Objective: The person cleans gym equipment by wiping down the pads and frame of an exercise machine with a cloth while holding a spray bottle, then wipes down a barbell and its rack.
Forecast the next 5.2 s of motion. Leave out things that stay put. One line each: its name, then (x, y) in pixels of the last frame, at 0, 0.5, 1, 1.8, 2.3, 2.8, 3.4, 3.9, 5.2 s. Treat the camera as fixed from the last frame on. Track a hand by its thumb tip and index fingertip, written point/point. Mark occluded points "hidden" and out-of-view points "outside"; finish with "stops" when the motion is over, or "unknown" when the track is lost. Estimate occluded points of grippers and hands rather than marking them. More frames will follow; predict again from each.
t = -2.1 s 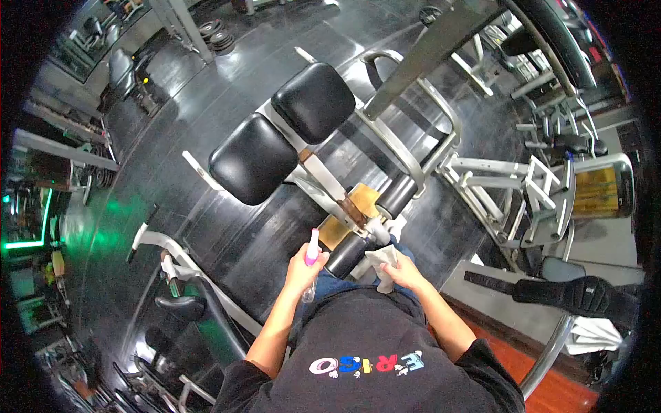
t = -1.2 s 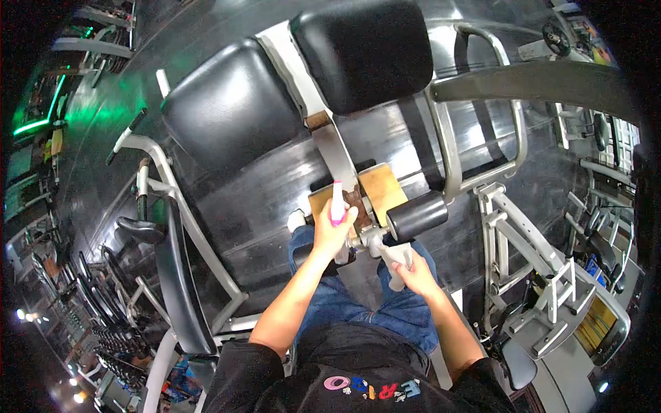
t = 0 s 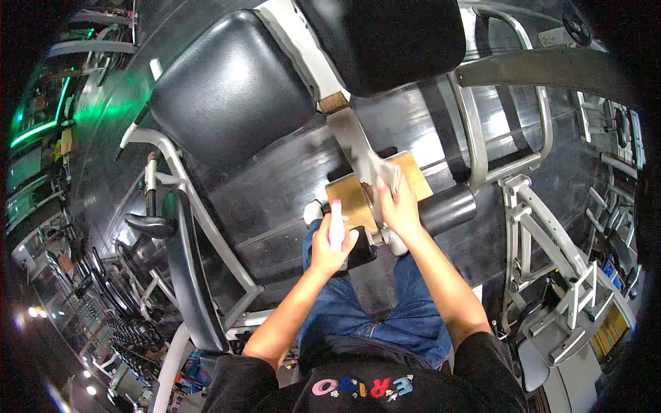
clear spray bottle with pink and white trigger: (337, 235) (327, 258) (333, 259) (322, 262) (329, 263) (329, 266) (330, 250) (337, 249) (431, 249)
light grey cleaning cloth: (386, 176) (334, 119) (385, 167) (372, 180) (367, 178) (351, 118) (383, 207) (347, 171) (419, 282)
left hand: (358, 232)/(345, 219) (343, 257)/(334, 246) (349, 262)/(343, 250) (337, 265)/(331, 253) (344, 267)/(337, 254) (345, 269)/(338, 257) (345, 252)/(338, 242) (352, 251)/(344, 242) (438, 263)/(426, 247)
right hand: (379, 181)/(384, 167) (350, 142)/(340, 124) (398, 166)/(395, 158) (381, 178)/(375, 169) (369, 191)/(370, 178) (352, 128)/(357, 116) (385, 205)/(389, 198) (362, 176)/(350, 163) (422, 277)/(421, 269)

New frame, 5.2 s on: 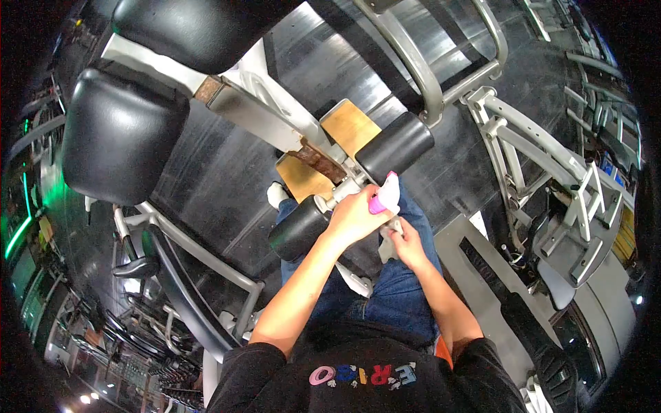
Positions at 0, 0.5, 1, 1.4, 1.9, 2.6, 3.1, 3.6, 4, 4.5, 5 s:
clear spray bottle with pink and white trigger: (383, 199) (397, 207) (386, 217) (376, 213) (352, 208) (344, 204) (371, 196) (359, 205) (369, 204) (342, 205) (360, 200)
light grey cleaning cloth: (389, 237) (385, 244) (390, 242) (397, 218) (373, 174) (376, 167) (445, 152) (385, 119) (443, 105) (370, 166) (404, 145)
left hand: (394, 213)/(378, 197) (406, 221)/(387, 207) (397, 229)/(380, 217) (394, 221)/(375, 210) (371, 209)/(356, 205) (362, 204)/(353, 192) (389, 201)/(376, 185) (373, 208)/(365, 192) (385, 209)/(375, 193) (357, 206)/(350, 196) (376, 202)/(370, 186)
right hand: (390, 231)/(388, 222) (383, 242)/(382, 223) (390, 239)/(386, 227) (407, 217)/(406, 207) (380, 193)/(379, 178) (379, 185)/(378, 169) (438, 163)/(445, 150) (384, 133)/(387, 120) (445, 110)/(449, 97) (377, 175)/(376, 161) (404, 161)/(410, 145)

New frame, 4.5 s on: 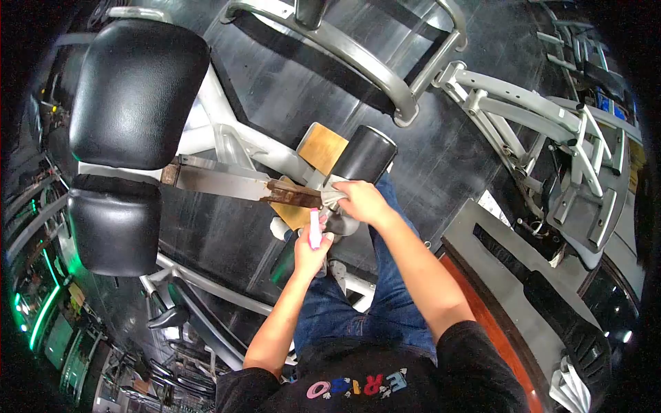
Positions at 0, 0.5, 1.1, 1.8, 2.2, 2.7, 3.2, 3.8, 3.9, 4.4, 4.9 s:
clear spray bottle with pink and white trigger: (316, 237) (329, 230) (319, 233) (310, 240) (302, 245) (314, 247) (308, 247) (305, 245) (305, 245) (309, 244) (303, 249)
light grey cleaning cloth: (333, 194) (363, 163) (348, 169) (410, 118) (322, 221) (349, 170) (361, 144) (333, 222) (358, 218) (351, 166) (333, 185)
left hand: (330, 235)/(322, 226) (344, 229)/(336, 214) (333, 232)/(326, 213) (325, 238)/(317, 217) (320, 243)/(312, 226) (329, 247)/(323, 226) (323, 244)/(314, 222) (323, 240)/(312, 217) (323, 240)/(315, 218) (326, 239)/(317, 217) (318, 244)/(308, 223)
right hand: (341, 202)/(337, 188) (366, 178)/(368, 161) (350, 186)/(350, 170) (411, 129)/(417, 118) (331, 229)/(326, 217) (353, 187)/(349, 172) (370, 152)/(365, 135) (342, 234)/(338, 222) (362, 218)/(361, 207) (346, 182)/(351, 167) (339, 194)/(334, 181)

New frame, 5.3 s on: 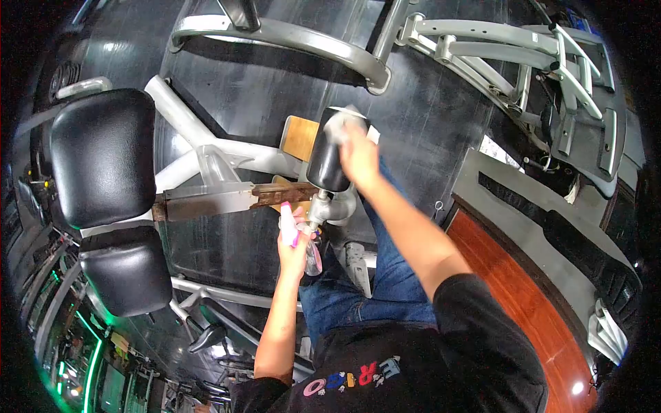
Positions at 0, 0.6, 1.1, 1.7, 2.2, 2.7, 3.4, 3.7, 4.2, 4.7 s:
clear spray bottle with pink and white trigger: (296, 239) (300, 238) (296, 238) (292, 256) (281, 278) (245, 300) (220, 294) (256, 304) (280, 294) (281, 301)
light grey cleaning cloth: (342, 125) (335, 180) (294, 168) (328, 113) (325, 168) (328, 166) (316, 167) (307, 163) (343, 228) (330, 273)
left hand: (307, 227)/(298, 211) (310, 227)/(295, 206) (307, 226)/(292, 204) (306, 250)/(298, 238) (295, 274)/(288, 264) (258, 296)/(250, 287) (234, 295)/(229, 283) (270, 308)/(265, 294) (295, 300)/(288, 288) (295, 307)/(288, 295)
right hand: (346, 145)/(342, 132) (342, 184)/(336, 176) (282, 154)/(283, 148) (336, 118)/(333, 107) (327, 174)/(330, 166) (327, 172)/(332, 160) (317, 174)/(322, 160) (306, 171)/(309, 154) (345, 220)/(350, 209) (327, 275)/(331, 266)

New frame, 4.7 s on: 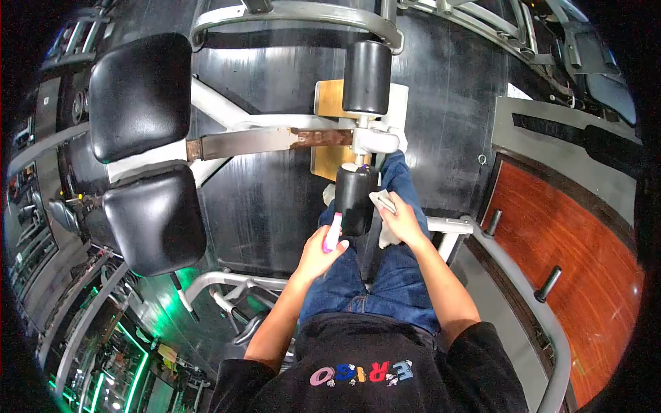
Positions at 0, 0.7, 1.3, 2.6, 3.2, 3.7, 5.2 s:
clear spray bottle with pink and white trigger: (330, 239) (344, 250) (343, 257) (343, 270) (342, 258) (332, 250) (324, 239)
light grey cleaning cloth: (384, 205) (400, 210) (388, 192) (333, 199) (395, 191) (358, 244) (350, 211)
left hand: (347, 243)/(338, 233) (357, 255)/(342, 256) (351, 263)/(339, 255) (349, 276)/(339, 262) (351, 265)/(340, 253) (345, 254)/(333, 243) (331, 221)/(331, 216)
right hand: (381, 207)/(384, 199) (397, 207)/(401, 202) (383, 195)/(390, 184) (342, 206)/(340, 203) (396, 196)/(396, 185) (363, 252)/(360, 242) (356, 225)/(348, 214)

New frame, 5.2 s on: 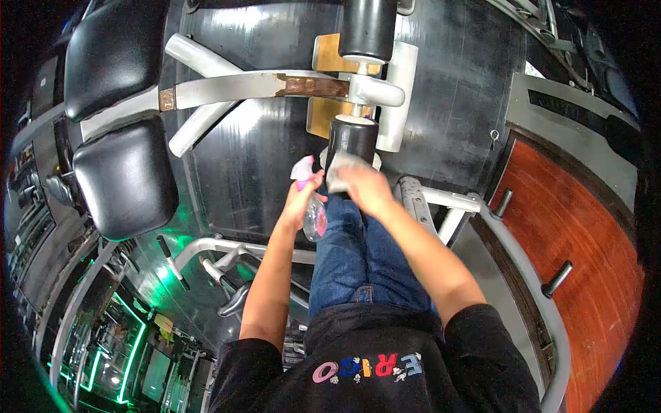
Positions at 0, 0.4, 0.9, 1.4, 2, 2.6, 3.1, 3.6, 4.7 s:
clear spray bottle with pink and white trigger: (311, 200) (320, 191) (312, 191) (314, 187) (315, 188) (305, 194) (309, 197) (307, 188) (313, 187)
light grey cleaning cloth: (343, 169) (393, 171) (344, 173) (385, 113) (370, 183) (339, 194) (377, 109) (343, 215) (400, 172)
left hand: (319, 178)/(321, 174) (331, 177)/(331, 172) (317, 175)/(319, 165) (323, 167)/(327, 166) (320, 165)/(324, 164) (311, 174)/(314, 171) (312, 175)/(318, 175) (306, 166)/(315, 166) (320, 167)/(326, 168)
right hand: (350, 185)/(340, 172) (396, 180)/(394, 167) (349, 189)/(343, 174) (385, 125)/(388, 108) (374, 178)/(375, 161) (345, 208)/(337, 194) (378, 119)/(383, 102) (350, 219)/(344, 210) (404, 163)/(403, 158)

